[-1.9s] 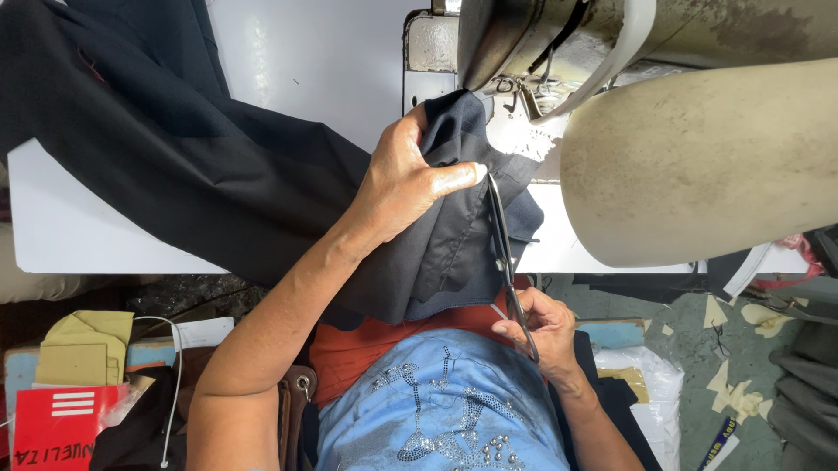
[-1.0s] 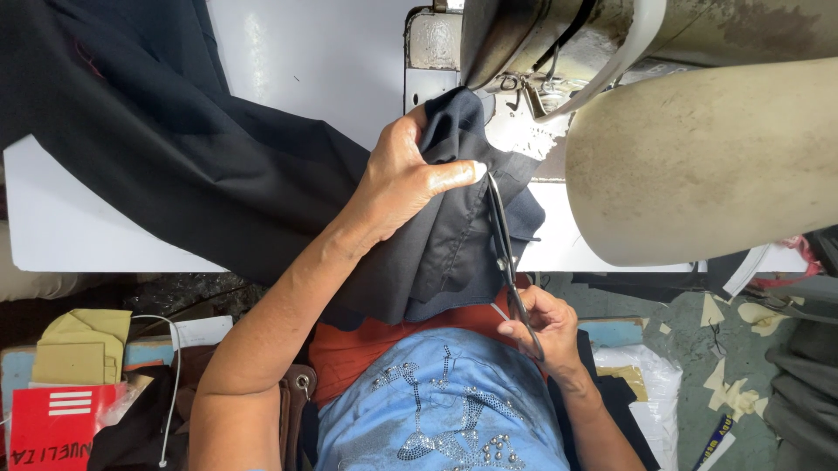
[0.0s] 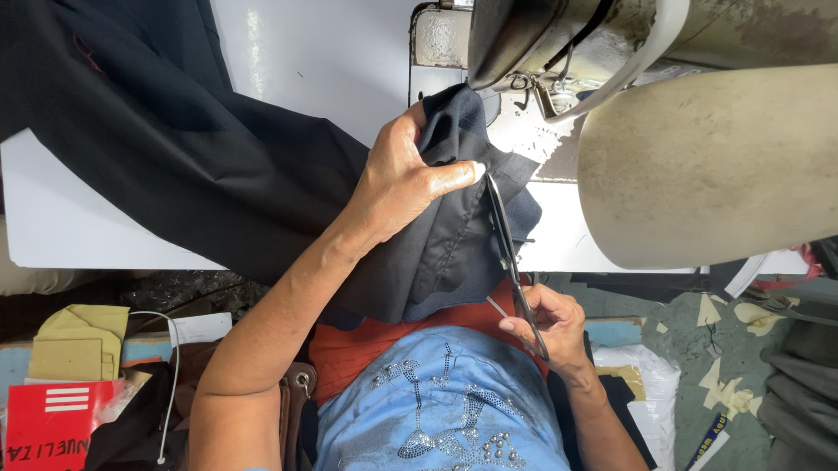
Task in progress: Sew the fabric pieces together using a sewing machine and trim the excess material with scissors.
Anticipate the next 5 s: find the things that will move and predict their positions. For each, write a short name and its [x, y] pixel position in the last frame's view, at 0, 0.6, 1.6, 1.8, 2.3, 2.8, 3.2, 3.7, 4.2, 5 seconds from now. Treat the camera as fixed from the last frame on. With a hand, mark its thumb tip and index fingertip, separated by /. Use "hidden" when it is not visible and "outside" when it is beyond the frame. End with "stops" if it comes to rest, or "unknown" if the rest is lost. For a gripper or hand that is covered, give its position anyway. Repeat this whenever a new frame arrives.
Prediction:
dark navy trouser fabric: [268, 181] [251, 185] [105, 129] [163, 171] [267, 168] [274, 170] [274, 169] [274, 169] [265, 171] [265, 173]
black-handled tailor's scissors: [509, 264] [499, 269] [447, 279] [419, 281] [481, 279] [485, 274] [481, 273] [474, 275] [471, 271] [467, 272]
left hand: [474, 171]/[463, 138] [472, 181]/[453, 133] [171, 94]/[136, 75] [300, 153]/[273, 146] [427, 152]/[408, 138] [444, 155]/[423, 141] [444, 155]/[424, 141] [425, 170]/[417, 153] [440, 159]/[420, 140] [438, 162]/[426, 148]
right hand: [502, 318]/[524, 324] [493, 318]/[516, 325] [456, 343]/[483, 336] [443, 347]/[462, 344] [509, 338]/[508, 348] [512, 335]/[512, 342] [495, 335]/[503, 341] [485, 337]/[493, 341] [485, 333]/[498, 339] [469, 333]/[486, 334]

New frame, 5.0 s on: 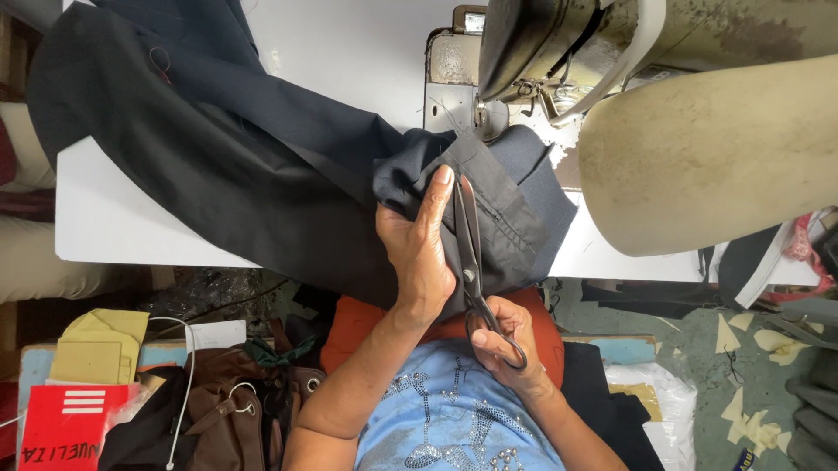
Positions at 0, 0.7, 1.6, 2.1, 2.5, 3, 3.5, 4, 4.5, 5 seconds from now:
left hand: [444, 173]/[434, 162] [453, 177]/[432, 160] [457, 174]/[440, 162] [456, 183]/[426, 160] [451, 169]/[428, 159] [450, 172]/[426, 161] [448, 174]/[426, 160] [447, 176]/[424, 162] [448, 176]/[423, 164] [465, 171]/[442, 159]
right hand: [473, 334]/[489, 337] [474, 335]/[496, 343] [472, 342]/[496, 346] [468, 336]/[497, 340] [477, 340]/[500, 344] [489, 343]/[498, 346] [490, 344]/[499, 347] [487, 344]/[499, 347] [485, 345]/[496, 348] [489, 342]/[503, 348]

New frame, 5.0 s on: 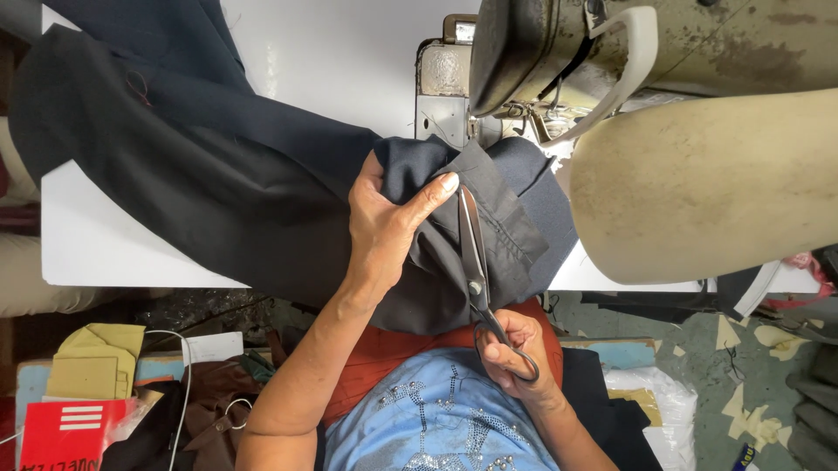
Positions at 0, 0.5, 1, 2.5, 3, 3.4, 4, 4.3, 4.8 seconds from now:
dark navy trouser fabric: [278, 203] [278, 198] [273, 194] [303, 198] stops
black-handled tailor's scissors: [478, 288] [478, 286] [567, 270] [615, 304] [532, 305] [520, 304] stops
left hand: [454, 177]/[431, 165] [452, 176]/[428, 164] [442, 175]/[407, 156] [474, 175]/[441, 165] [471, 198]/[439, 185] [468, 206]/[437, 189] [473, 207]/[443, 192] [470, 209]/[441, 195] [480, 210]/[451, 198]
right hand: [483, 347]/[497, 352] [486, 347]/[501, 349] [557, 329]/[571, 333] [571, 226]/[551, 258] [491, 248]/[484, 272] [484, 252]/[479, 275] [485, 252]/[476, 271] stops

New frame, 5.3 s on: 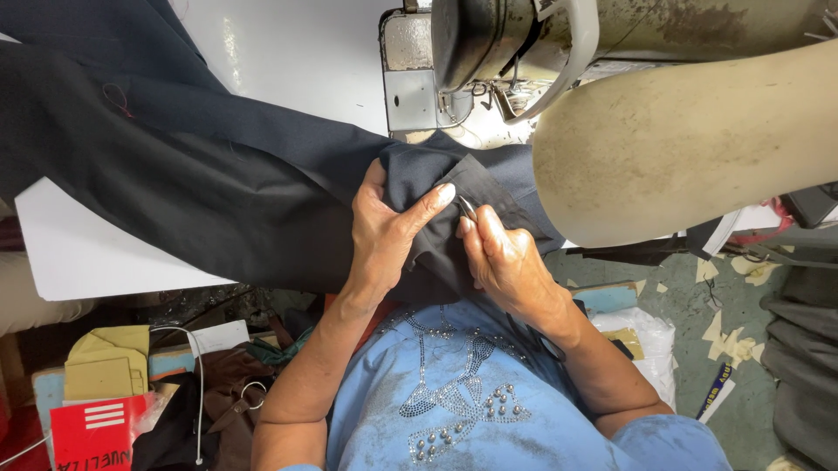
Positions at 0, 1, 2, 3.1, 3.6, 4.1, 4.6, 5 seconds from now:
left hand: [460, 180]/[427, 167] [460, 194]/[426, 167] [467, 193]/[439, 172] [475, 182]/[443, 159] [474, 182]/[442, 160] [477, 182]/[443, 161] [477, 186]/[444, 162] [475, 189]/[444, 163]
right hand: [466, 228]/[465, 242] [471, 228]/[469, 249] [478, 226]/[466, 249] [482, 219]/[469, 239] [484, 216]/[480, 239] [482, 215]/[479, 238] [483, 221]/[473, 242] [481, 223]/[472, 242]

